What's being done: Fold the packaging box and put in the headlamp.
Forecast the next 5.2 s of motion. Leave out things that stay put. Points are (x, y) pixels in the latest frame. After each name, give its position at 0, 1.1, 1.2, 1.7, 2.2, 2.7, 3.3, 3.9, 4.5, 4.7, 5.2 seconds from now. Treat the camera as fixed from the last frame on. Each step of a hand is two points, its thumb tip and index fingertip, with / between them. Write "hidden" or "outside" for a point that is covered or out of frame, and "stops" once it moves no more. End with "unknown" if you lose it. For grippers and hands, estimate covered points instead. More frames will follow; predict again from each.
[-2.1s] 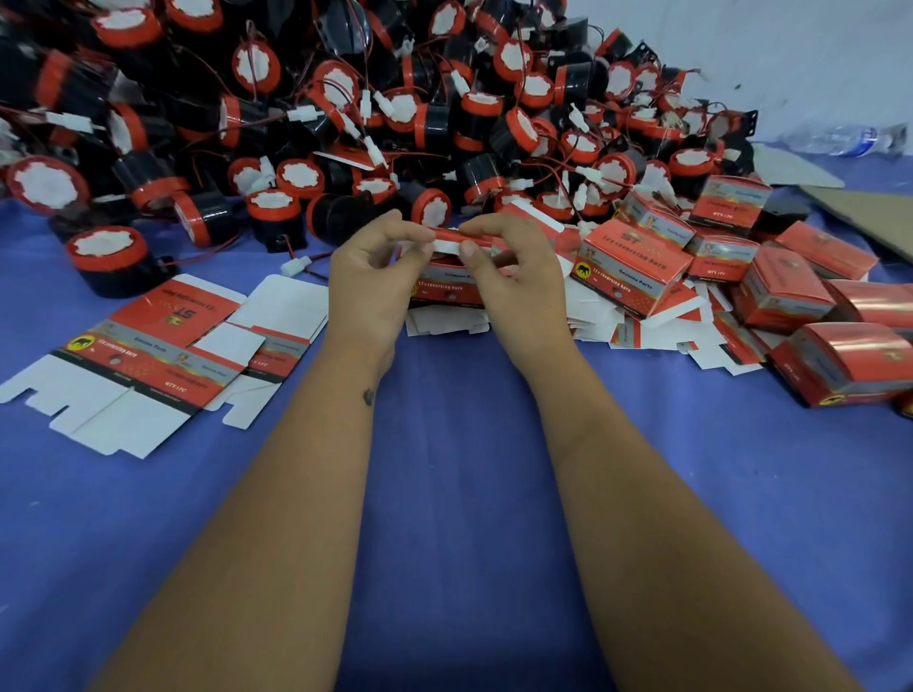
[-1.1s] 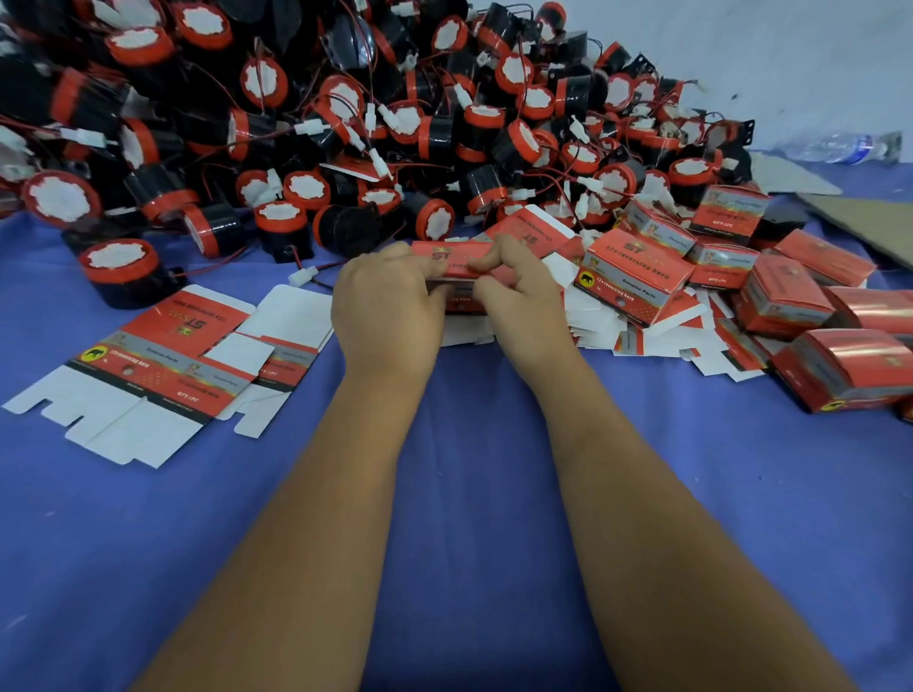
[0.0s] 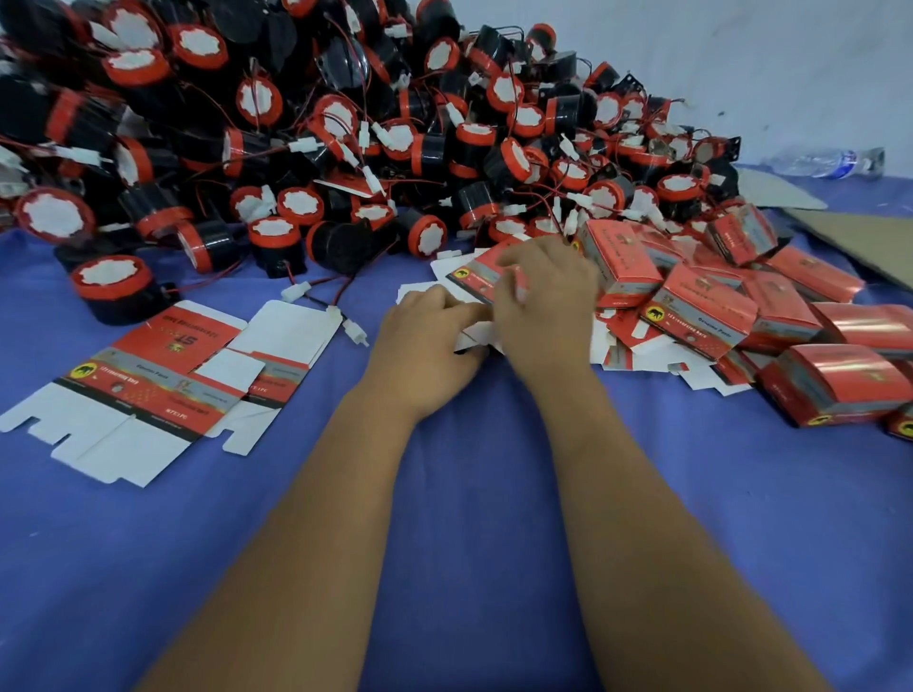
red packaging box: (482, 278) (478, 277) (473, 266) (441, 242) (430, 255) (453, 261) (462, 278) (439, 267) (449, 271) (441, 268) (443, 283)
left hand: (481, 338)/(497, 319) (445, 264)/(439, 230) (457, 282)/(445, 234) (464, 293)/(402, 197) (398, 280)/(421, 221) (444, 300)/(455, 232) (472, 289)/(445, 251) (435, 231)/(425, 226) (420, 268)/(432, 234) (405, 265)/(415, 230) (417, 276)/(440, 266)
right hand: (511, 273)/(502, 263) (503, 279)/(489, 243) (492, 284)/(489, 226) (471, 260)/(451, 258) (484, 281)/(462, 250) (505, 263)/(484, 259) (505, 258)/(508, 226) (451, 248)/(449, 239) (453, 269)/(452, 241) (473, 256)/(453, 246) (465, 269)/(446, 244)

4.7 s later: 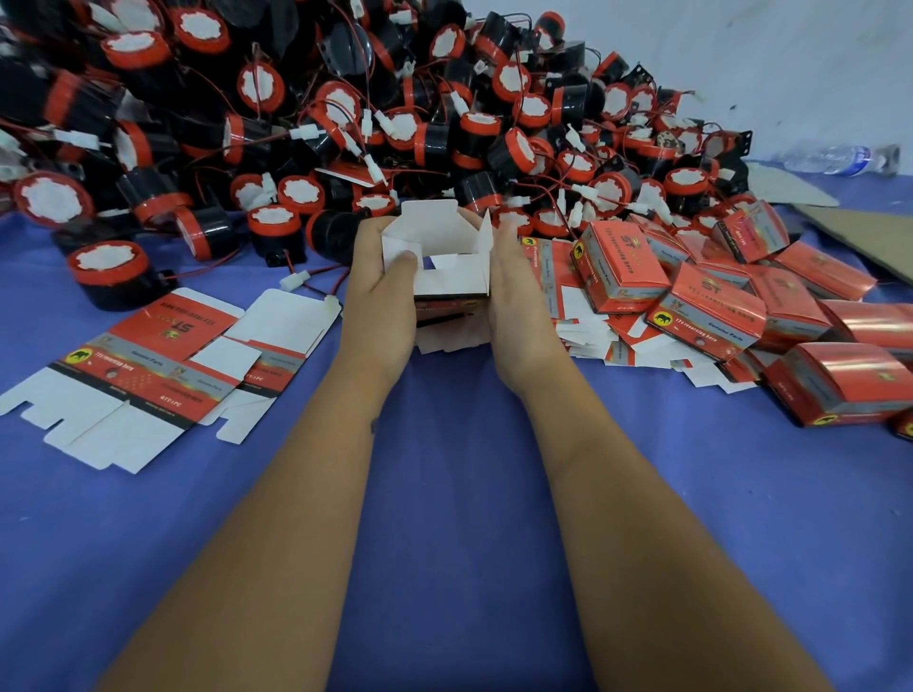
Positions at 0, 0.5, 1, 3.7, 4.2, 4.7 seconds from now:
red packaging box: (439, 257) (441, 271) (440, 269) hidden (398, 222) (433, 247)
black and red headlamp: (425, 217) (425, 217) (425, 217) (385, 191) (525, 232) (431, 238)
left hand: (405, 254)/(415, 218) (416, 266)/(440, 256) (418, 271)/(420, 218) unknown
right hand: (474, 247)/(454, 237) (466, 260)/(446, 234) (451, 274)/(454, 237) (361, 213)/(406, 196) (489, 263)/(533, 211) (418, 276)/(447, 206)

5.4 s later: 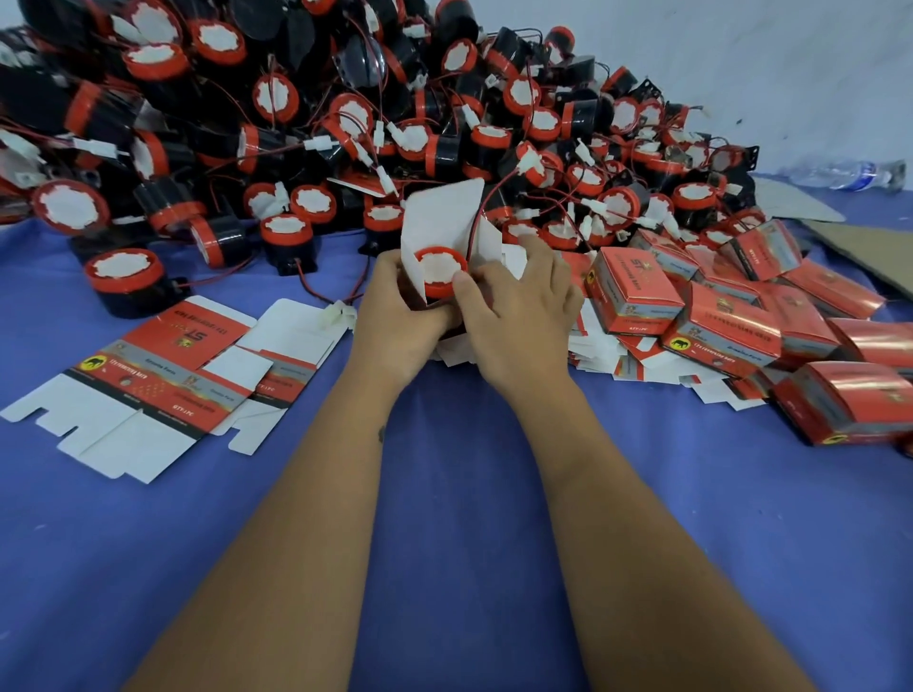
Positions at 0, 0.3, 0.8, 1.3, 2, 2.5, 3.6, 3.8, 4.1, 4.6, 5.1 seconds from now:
red packaging box: (447, 271) (443, 283) (447, 293) (443, 287) (461, 283) (449, 286) (443, 294) (438, 302) (441, 287) (449, 293) (451, 290)
black and red headlamp: (439, 273) (422, 269) (426, 290) (417, 287) (434, 287) (422, 287) (433, 292) hidden hidden hidden hidden
left hand: (464, 298)/(429, 256) (420, 298)/(423, 245) (440, 281)/(430, 256) (446, 286)/(431, 248) (464, 288)/(442, 235) (454, 287)/(427, 246) (408, 293)/(424, 246) (401, 292)/(421, 270) (380, 260)/(421, 251) (424, 281)/(431, 244) (429, 270)/(433, 244)
right hand: (464, 273)/(471, 281) (501, 241)/(523, 213) (527, 246)/(520, 217) (462, 269)/(467, 233) (468, 252)/(469, 237) (480, 292)/(464, 277) (456, 290)/(463, 253) (468, 294)/(446, 272) (472, 279)/(444, 253) (459, 293)/(455, 258) (467, 279)/(460, 259)

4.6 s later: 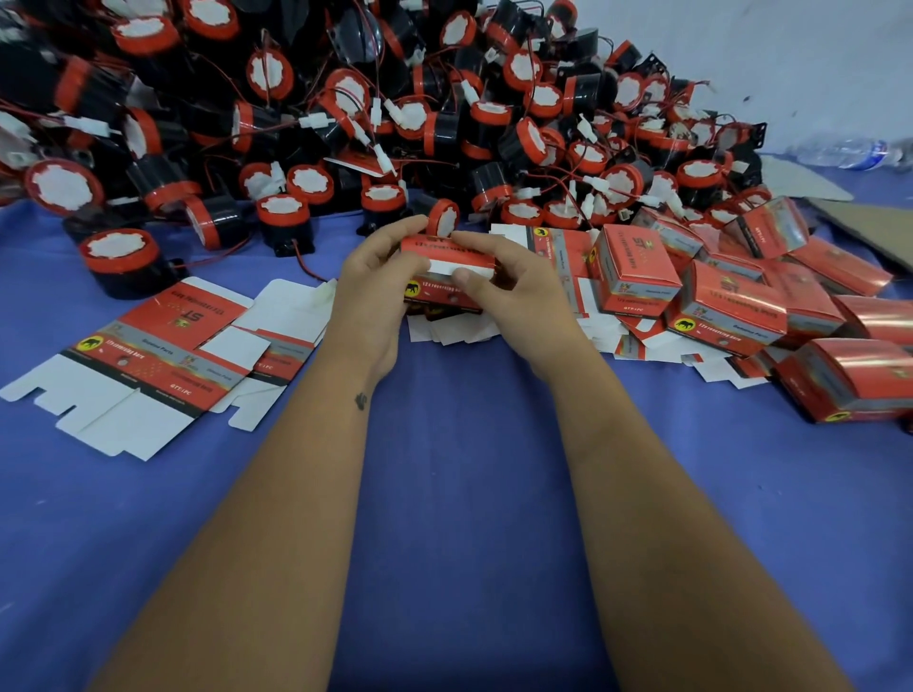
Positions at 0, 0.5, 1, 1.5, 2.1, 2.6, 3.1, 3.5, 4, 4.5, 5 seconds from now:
left hand: (422, 260)/(429, 221) (427, 248)/(431, 220) (431, 262)/(437, 250) (455, 273)/(444, 236) (447, 267)/(438, 240) (455, 272)/(451, 236) (458, 269)/(452, 228) (464, 272)/(453, 227) (456, 263)/(453, 236) (468, 274)/(469, 245) (459, 283)/(462, 241)
right hand: (459, 271)/(453, 235) (466, 256)/(459, 236) (470, 263)/(460, 246) (474, 282)/(466, 245) (474, 264)/(485, 237) (485, 264)/(494, 266) (474, 257)/(476, 263) (484, 253)/(479, 251) (476, 263)/(476, 246) (476, 278)/(478, 267) (474, 273)/(469, 252)

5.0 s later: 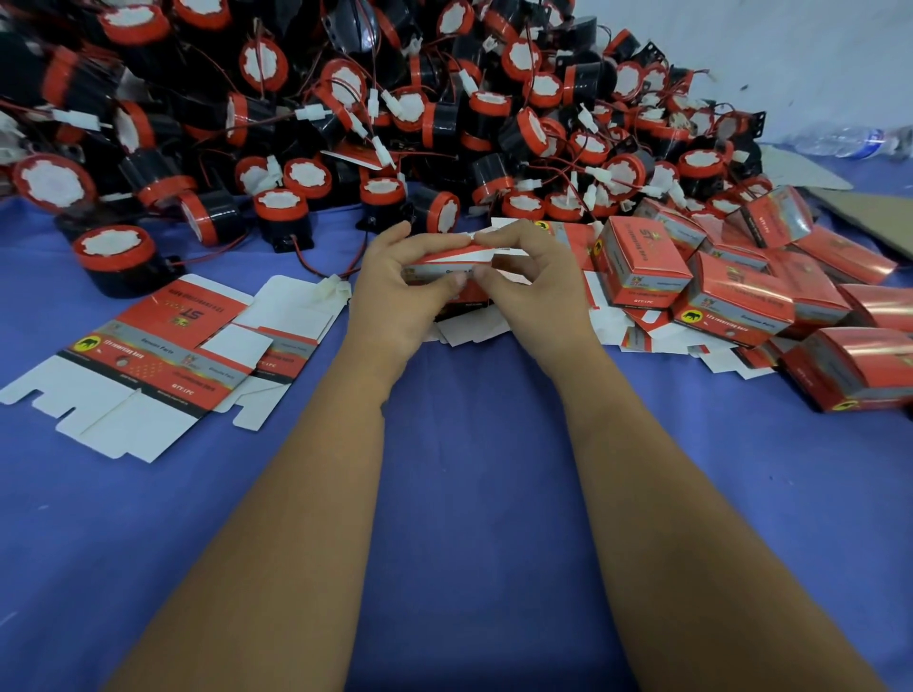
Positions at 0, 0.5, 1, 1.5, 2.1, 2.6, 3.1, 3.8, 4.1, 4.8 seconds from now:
red packaging box: (641, 260) (641, 260) (641, 260) (641, 260) (641, 260) (641, 260) (641, 260) (677, 263) (728, 287) (728, 287)
red packaging box: (452, 270) (458, 280) (444, 260) (463, 252) (482, 239) (612, 215) (674, 226) stops
red packaging box: (572, 248) (572, 248) (572, 248) (572, 248) (572, 248) (572, 248) (569, 243) (513, 263) (513, 263) (452, 256)
left hand: (463, 277)/(466, 233) (466, 283)/(475, 241) (420, 214)/(425, 217) (427, 218)/(445, 238) (428, 219)/(442, 210) (482, 270)/(491, 242) (462, 274)/(467, 256) (458, 290)/(430, 279) (455, 278)/(432, 298) (413, 241)/(380, 200)
right hand: (478, 266)/(473, 245) (484, 276)/(484, 269) (420, 282)/(454, 234) (422, 249)/(469, 224) (484, 227)/(507, 199) (585, 228)/(616, 229) (511, 258)/(488, 247) (559, 265)/(570, 268) (576, 268)/(581, 272) (467, 284)/(463, 263)

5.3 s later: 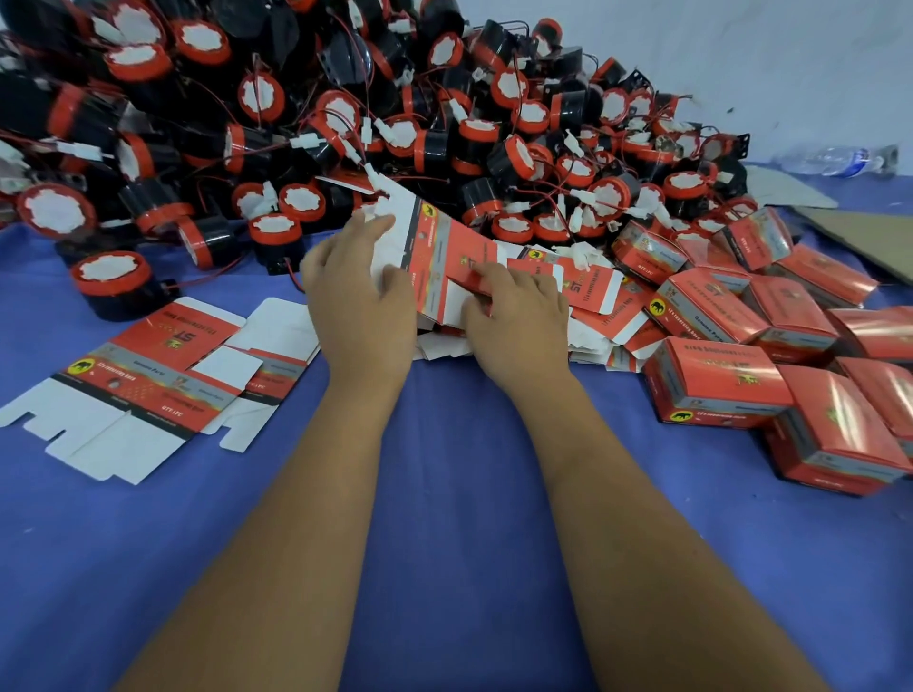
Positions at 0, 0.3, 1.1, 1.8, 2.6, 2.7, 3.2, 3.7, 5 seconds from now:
red packaging box: (439, 257) (441, 265) (420, 243) (453, 230) (458, 255) (466, 252) (445, 260) (451, 275) (406, 239)
left hand: (384, 273)/(384, 214) (388, 262)/(376, 200) (368, 236)/(372, 229) (443, 227)/(413, 169) (408, 229)/(406, 190) (427, 236)/(431, 199) (416, 247)/(424, 210) (435, 252)/(415, 199) (396, 253)/(356, 232)
right hand: (477, 296)/(480, 264) (480, 298)/(478, 269) (457, 256)/(507, 181) (454, 245)/(476, 190) (449, 263)/(464, 232) (456, 261)/(472, 226) (458, 253)/(450, 236) (463, 269)/(455, 242) (538, 210)/(519, 191)

